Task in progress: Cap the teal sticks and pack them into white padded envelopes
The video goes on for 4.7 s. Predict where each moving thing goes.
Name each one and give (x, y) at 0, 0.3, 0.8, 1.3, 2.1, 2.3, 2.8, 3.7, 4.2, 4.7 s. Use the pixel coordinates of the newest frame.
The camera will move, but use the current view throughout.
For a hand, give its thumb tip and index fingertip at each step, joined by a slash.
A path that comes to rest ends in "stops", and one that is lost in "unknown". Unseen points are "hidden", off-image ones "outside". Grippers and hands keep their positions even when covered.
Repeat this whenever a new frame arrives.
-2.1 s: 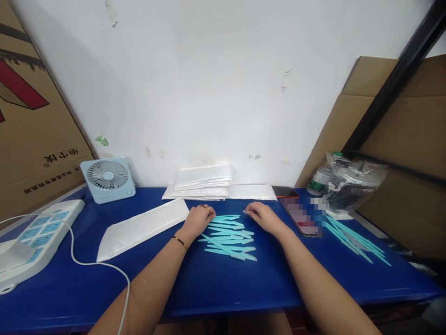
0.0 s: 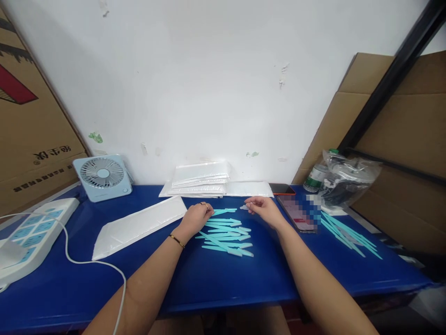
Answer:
bunch of teal sticks: (226, 236) (226, 236) (226, 236) (226, 236) (226, 236) (226, 236) (226, 236) (226, 236) (226, 231) (233, 256)
left hand: (213, 211)/(212, 215) (213, 211)/(212, 215) (215, 211)/(214, 215) (214, 210)/(214, 214) (214, 219)/(212, 220) (214, 218)/(212, 220) (216, 219)/(214, 220) (218, 218)/(215, 219) (224, 242)/(223, 217) (222, 263)/(221, 252)
right hand: (248, 205)/(246, 203) (247, 207)/(246, 204) (241, 212)/(240, 211) (243, 210)/(241, 210) (247, 214)/(245, 215) (243, 216)/(242, 218) (241, 218)/(239, 219) (237, 219)/(237, 220) (232, 237)/(224, 216) (239, 270)/(230, 253)

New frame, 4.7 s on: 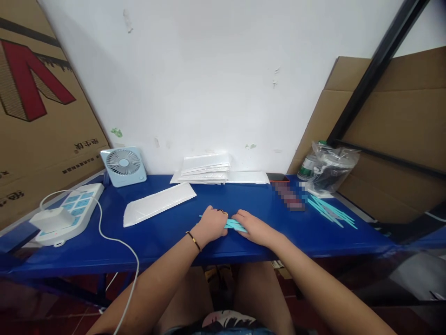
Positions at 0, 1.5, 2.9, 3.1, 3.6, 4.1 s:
white padded envelope: (159, 203) (158, 205) (232, 206) (232, 201) (245, 204) (236, 210)
bunch of teal sticks: (233, 224) (254, 208) (296, 208) (304, 197) (297, 153) (249, 175)
left hand: (225, 230)/(224, 223) (182, 199)/(179, 196) (233, 213)/(234, 194) (237, 198)/(243, 193) (246, 201)/(261, 199) (235, 196)/(256, 186)
right hand: (238, 232)/(231, 222) (246, 204)/(247, 206) (293, 194)/(289, 206) (298, 181)/(295, 195) (283, 144)/(280, 158) (240, 169)/(240, 168)

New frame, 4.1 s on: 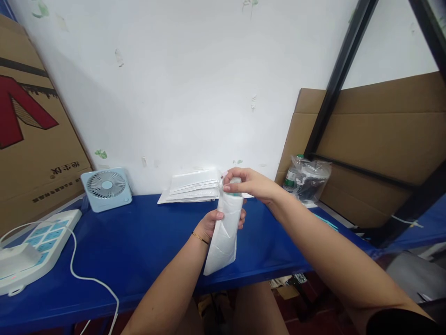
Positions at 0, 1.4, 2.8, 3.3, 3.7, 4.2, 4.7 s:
white padded envelope: (224, 231) (257, 176) (241, 189) stops
white padded envelope: (195, 179) (195, 179) (191, 175) (195, 177) (209, 189) (216, 186) (199, 182)
left hand: (224, 216)/(244, 203) (226, 208)/(232, 214) (259, 262)/(263, 235) (196, 200)/(206, 197) (202, 180)/(195, 171) (218, 174)/(207, 163) (199, 169)/(188, 157)
right hand: (226, 189)/(226, 187) (260, 161)/(260, 164) (211, 163)/(214, 165) (219, 159)/(220, 160) (235, 194)/(232, 192) (230, 198)/(230, 202) (244, 197)/(244, 206)

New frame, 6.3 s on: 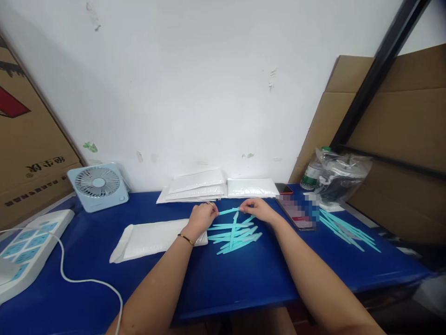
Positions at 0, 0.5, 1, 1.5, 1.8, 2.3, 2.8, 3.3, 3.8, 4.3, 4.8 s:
left hand: (218, 213)/(217, 216) (229, 220)/(225, 221) (230, 221)/(226, 222) (226, 215)/(223, 217) (227, 214)/(225, 218) (224, 220)/(224, 214) (234, 222)/(232, 222) (226, 228)/(223, 221) (229, 221)/(226, 224) (224, 218)/(222, 219) (232, 228)/(231, 227)
right hand: (241, 209)/(240, 211) (238, 221)/(237, 218) (239, 214)/(240, 213) (244, 207)/(243, 207) (240, 211)/(241, 213) (258, 220)/(258, 216) (251, 214)/(252, 213) (252, 211)/(253, 209) (244, 218)/(244, 220) (249, 212)/(249, 210) (244, 226)/(245, 224)

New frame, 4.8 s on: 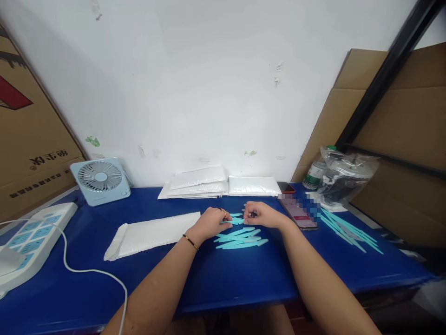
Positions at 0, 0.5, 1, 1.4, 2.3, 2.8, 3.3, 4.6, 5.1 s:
left hand: (233, 225)/(231, 224) (226, 218)/(225, 215) (228, 215)/(226, 219) (230, 218)/(228, 217) (230, 239)/(226, 238) (226, 218)/(223, 218) (232, 231)/(230, 234) (222, 207)/(222, 212) (219, 202)/(220, 209)
right hand: (244, 224)/(245, 222) (250, 225)/(250, 220) (252, 216)/(254, 215) (258, 236)/(257, 232) (254, 221)/(252, 221) (251, 212)/(250, 211) (252, 225)/(249, 223) (264, 196)/(260, 194) (249, 195)/(248, 199)

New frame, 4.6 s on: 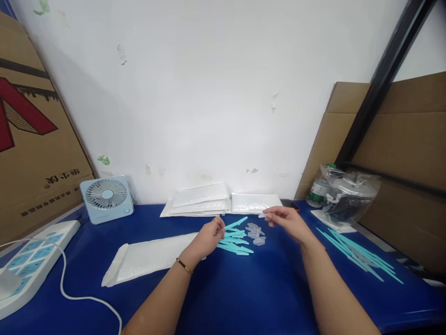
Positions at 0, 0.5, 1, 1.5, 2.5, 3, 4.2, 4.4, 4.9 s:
bunch of teal sticks: (233, 242) (233, 242) (233, 242) (236, 242) (235, 255) stops
left hand: (225, 227)/(226, 232) (223, 222)/(223, 228) (225, 223)/(226, 230) (238, 254)/(234, 233) (224, 232)/(224, 235) (224, 228)/(223, 232) (228, 241)/(227, 236) (232, 246)/(230, 249) (222, 229)/(222, 232)
right hand: (268, 216)/(264, 213) (253, 215)/(252, 218) (248, 220)/(247, 223) (250, 217)/(250, 217) (259, 219)/(258, 215) (256, 217)/(257, 217) (253, 229)/(251, 230) (256, 227)/(255, 229) (254, 228)/(253, 224)

